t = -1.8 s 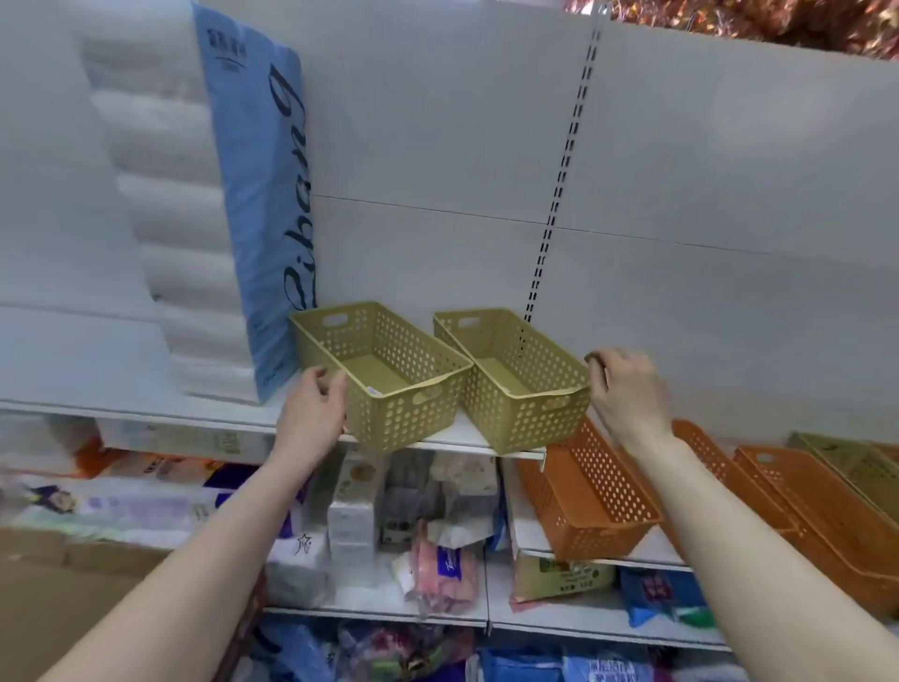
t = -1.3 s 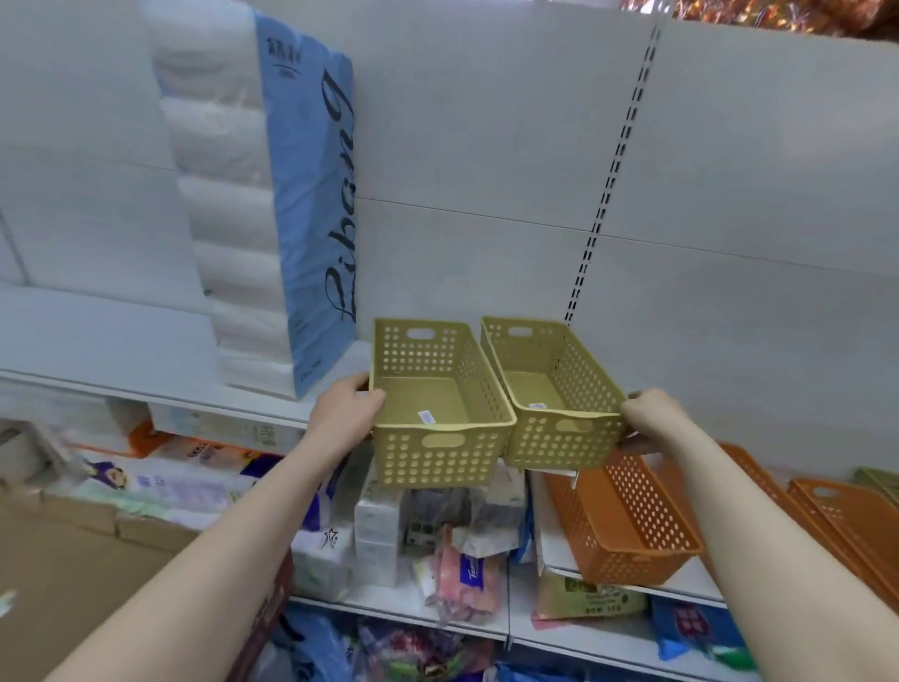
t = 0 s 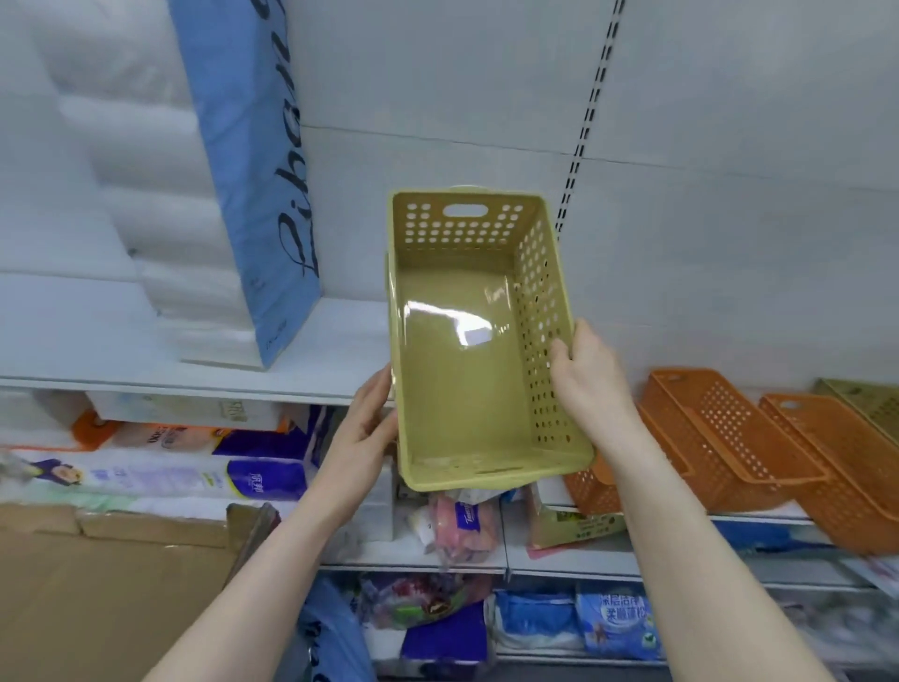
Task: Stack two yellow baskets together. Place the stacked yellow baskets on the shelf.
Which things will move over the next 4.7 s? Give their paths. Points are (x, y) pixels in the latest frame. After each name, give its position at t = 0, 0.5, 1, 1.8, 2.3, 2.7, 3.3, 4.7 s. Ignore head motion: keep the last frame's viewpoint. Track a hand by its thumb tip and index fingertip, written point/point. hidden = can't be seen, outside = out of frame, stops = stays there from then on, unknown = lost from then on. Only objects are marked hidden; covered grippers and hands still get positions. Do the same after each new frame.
yellow perforated basket: (392, 330) hidden hidden hidden outside outside outside outside
yellow perforated basket: (482, 337) (525, 408) (866, 581) outside outside outside outside outside
yellow perforated basket: (864, 404) (864, 404) (864, 404) (864, 404) (864, 404) (864, 404) outside outside
left hand: (407, 403)/(405, 358) (464, 421)/(450, 383) (806, 577)/(782, 508) outside outside/(884, 420) outside outside outside
right hand: (558, 340)/(554, 340) (593, 412)/(583, 380) outside outside outside outside outside outside

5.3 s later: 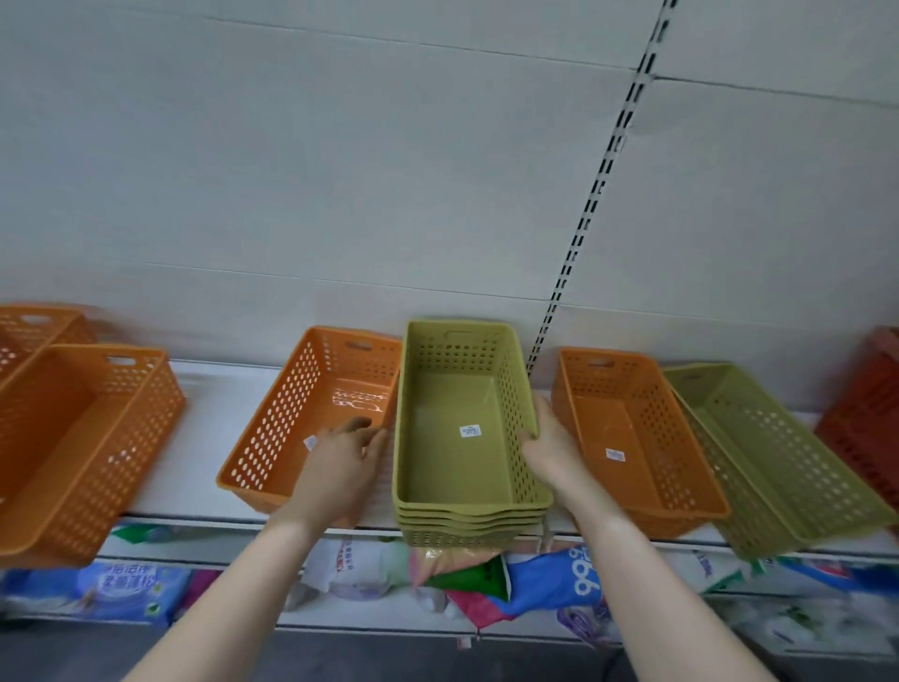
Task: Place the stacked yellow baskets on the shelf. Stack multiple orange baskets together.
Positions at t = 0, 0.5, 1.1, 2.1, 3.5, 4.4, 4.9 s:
yellow perforated basket: (468, 419) (462, 423) (834, 370) (802, 430) hidden hidden hidden
yellow perforated basket: (468, 529) (441, 539) hidden hidden hidden hidden hidden
yellow perforated basket: (468, 541) (416, 556) hidden hidden hidden hidden hidden
left hand: (382, 432)/(384, 428) (399, 414)/(407, 401) (721, 380)/(714, 344) (743, 439)/(714, 436) (155, 629)/(139, 586) outside outside
right hand: (520, 432)/(524, 386) (513, 430)/(511, 396) outside (855, 425)/(832, 406) (288, 537)/(284, 504) outside outside

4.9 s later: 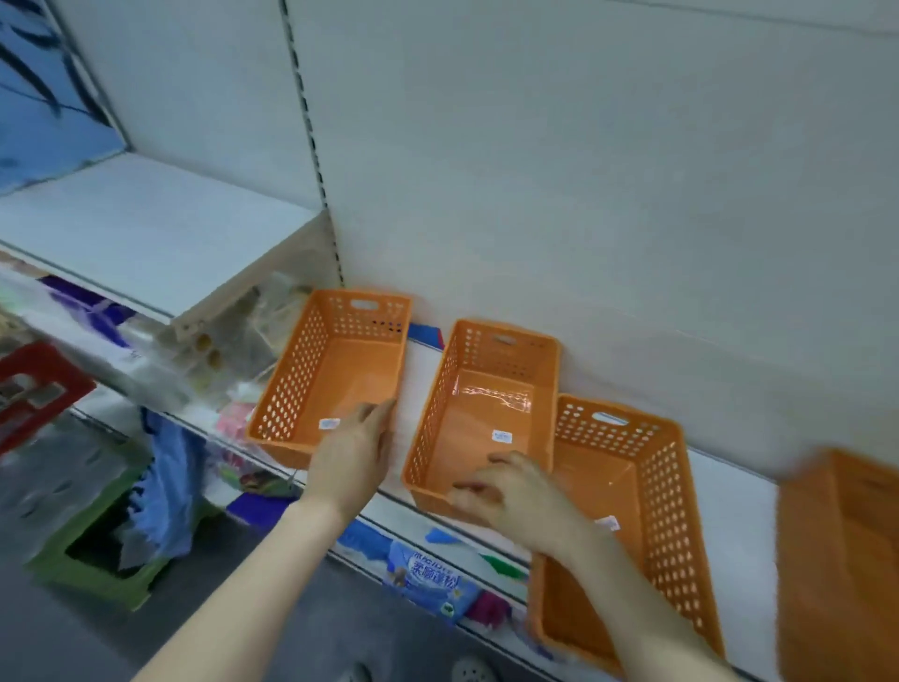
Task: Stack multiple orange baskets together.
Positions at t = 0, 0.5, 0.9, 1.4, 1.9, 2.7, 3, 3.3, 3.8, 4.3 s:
orange perforated basket: (337, 377) (344, 385) (321, 377) (416, 286) (447, 387) (442, 421) (438, 422) (439, 425) (382, 462) (428, 514)
orange perforated basket: (486, 415) (486, 415) (486, 415) (486, 415) (486, 415) (414, 524) (411, 521) (410, 522) (417, 519) (426, 527)
orange perforated basket: (625, 527) (625, 527) (625, 527) (625, 527) (625, 527) (625, 527) (625, 527) (614, 528) (474, 381) (436, 417)
left hand: (385, 434)/(392, 404) (272, 408)/(258, 368) (228, 407)/(235, 392) (267, 329)/(287, 298) (360, 404)/(370, 394) (369, 401)/(363, 407) (376, 400)/(391, 388) (374, 398)/(392, 378) (364, 393)/(391, 396) (374, 393)/(388, 390)
right hand: (453, 496)/(459, 481) (411, 457)/(412, 435) (482, 467)/(490, 398) (511, 349)/(525, 334) (476, 412)/(482, 389) (506, 444)/(500, 430) (583, 458)/(618, 432) (687, 558)/(694, 548) (543, 396)/(543, 385) (474, 428)/(501, 423)

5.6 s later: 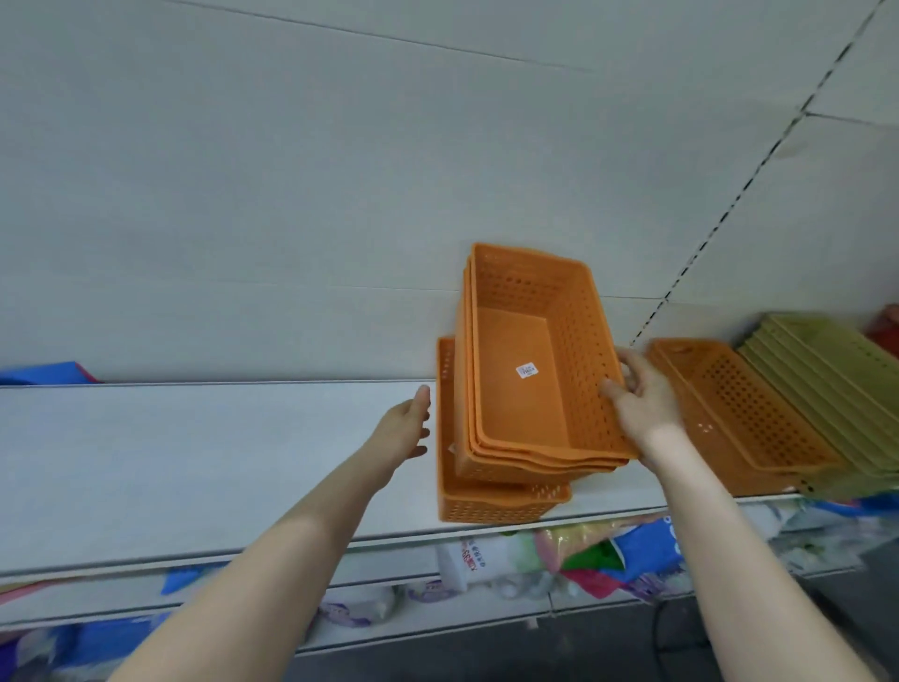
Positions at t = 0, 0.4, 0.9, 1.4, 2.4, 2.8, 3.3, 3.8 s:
orange perforated basket: (541, 359) (511, 408) (557, 407) (634, 410) (626, 421) (638, 502) hidden hidden
orange perforated basket: (492, 499) (506, 518) (550, 515) (624, 517) (618, 529) (617, 531) hidden hidden
orange perforated basket: (737, 412) (737, 412) (737, 412) (737, 412) (715, 352) (586, 387) (589, 412) (609, 410)
left hand: (426, 382)/(429, 401) (451, 376)/(456, 400) (498, 390)/(492, 393) (563, 395)/(566, 402) (559, 389)/(548, 394) (535, 378)/(536, 392) (571, 391)/(519, 388) (582, 346)/(574, 338)
right hand: (604, 379)/(601, 348) (566, 416)/(558, 391) (615, 427)/(598, 390) (721, 417)/(719, 402) (822, 347)/(811, 345) (694, 390)/(683, 397) (697, 378)/(693, 363) (745, 440)/(746, 414)

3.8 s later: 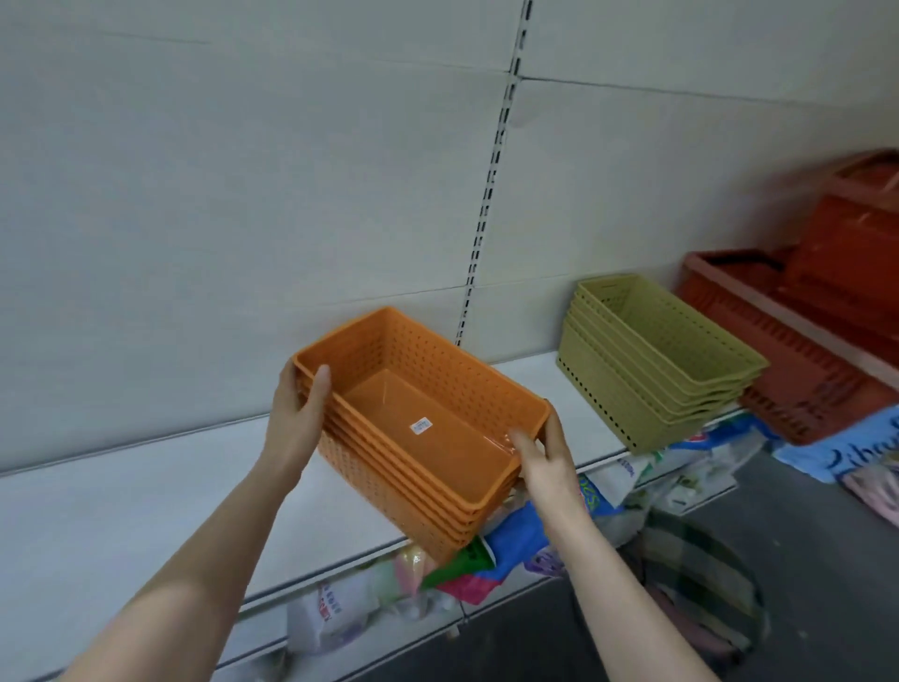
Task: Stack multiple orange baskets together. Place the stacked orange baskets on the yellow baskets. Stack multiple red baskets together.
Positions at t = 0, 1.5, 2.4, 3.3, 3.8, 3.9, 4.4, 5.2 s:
yellow perforated basket: (669, 335) (669, 335) (593, 355) (529, 357) stops
yellow perforated basket: (629, 398) (629, 398) (570, 403) (480, 408) stops
orange perforated basket: (419, 415) (655, 289) (584, 274) (573, 269) stops
red shopping basket: (850, 239) (850, 239) (850, 239) outside outside outside outside outside
left hand: (328, 362)/(327, 353) (603, 272)/(568, 260) (575, 292)/(559, 290) (844, 289)/(827, 266) outside/(867, 189) outside/(873, 217) outside (851, 331)/(834, 319)
right hand: (512, 427)/(519, 398) (771, 307)/(773, 292) (711, 264)/(679, 265) outside outside outside outside outside

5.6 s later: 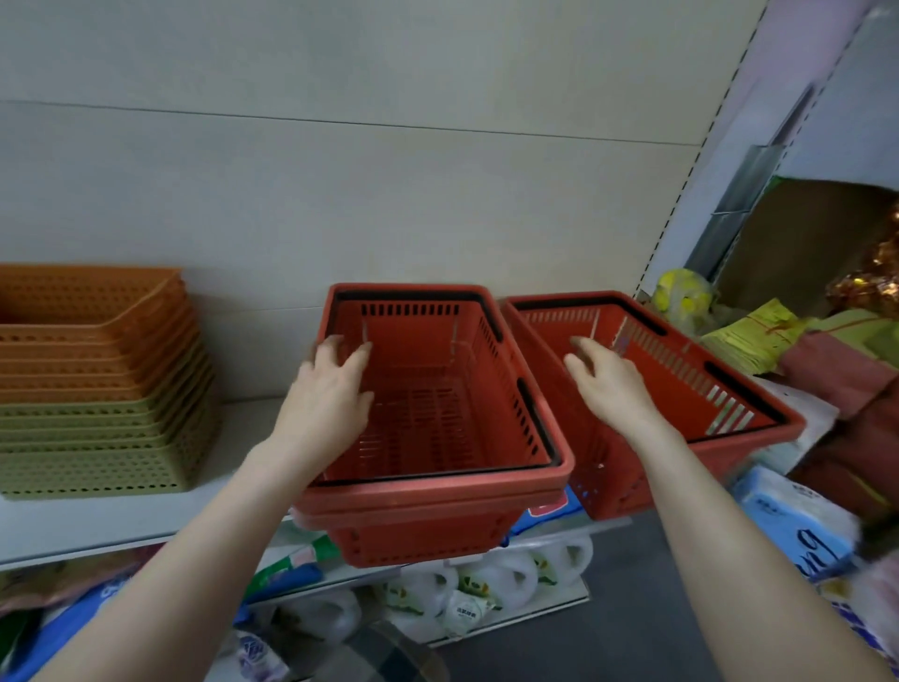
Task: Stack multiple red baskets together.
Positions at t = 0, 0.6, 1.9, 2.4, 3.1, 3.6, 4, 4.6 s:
red shopping basket: (649, 394) (644, 383) (508, 158) (427, 367) (434, 449) outside hidden hidden
left hand: (364, 396)/(363, 345) (574, 373)/(536, 353) (323, 168)/(312, 95) (303, 334)/(305, 320) (308, 429)/(291, 384) outside unknown
right hand: (570, 359)/(572, 342) (681, 348)/(680, 334) (705, 136)/(711, 42) (531, 325)/(526, 285) (511, 386)/(512, 379) outside/(247, 618) outside unknown

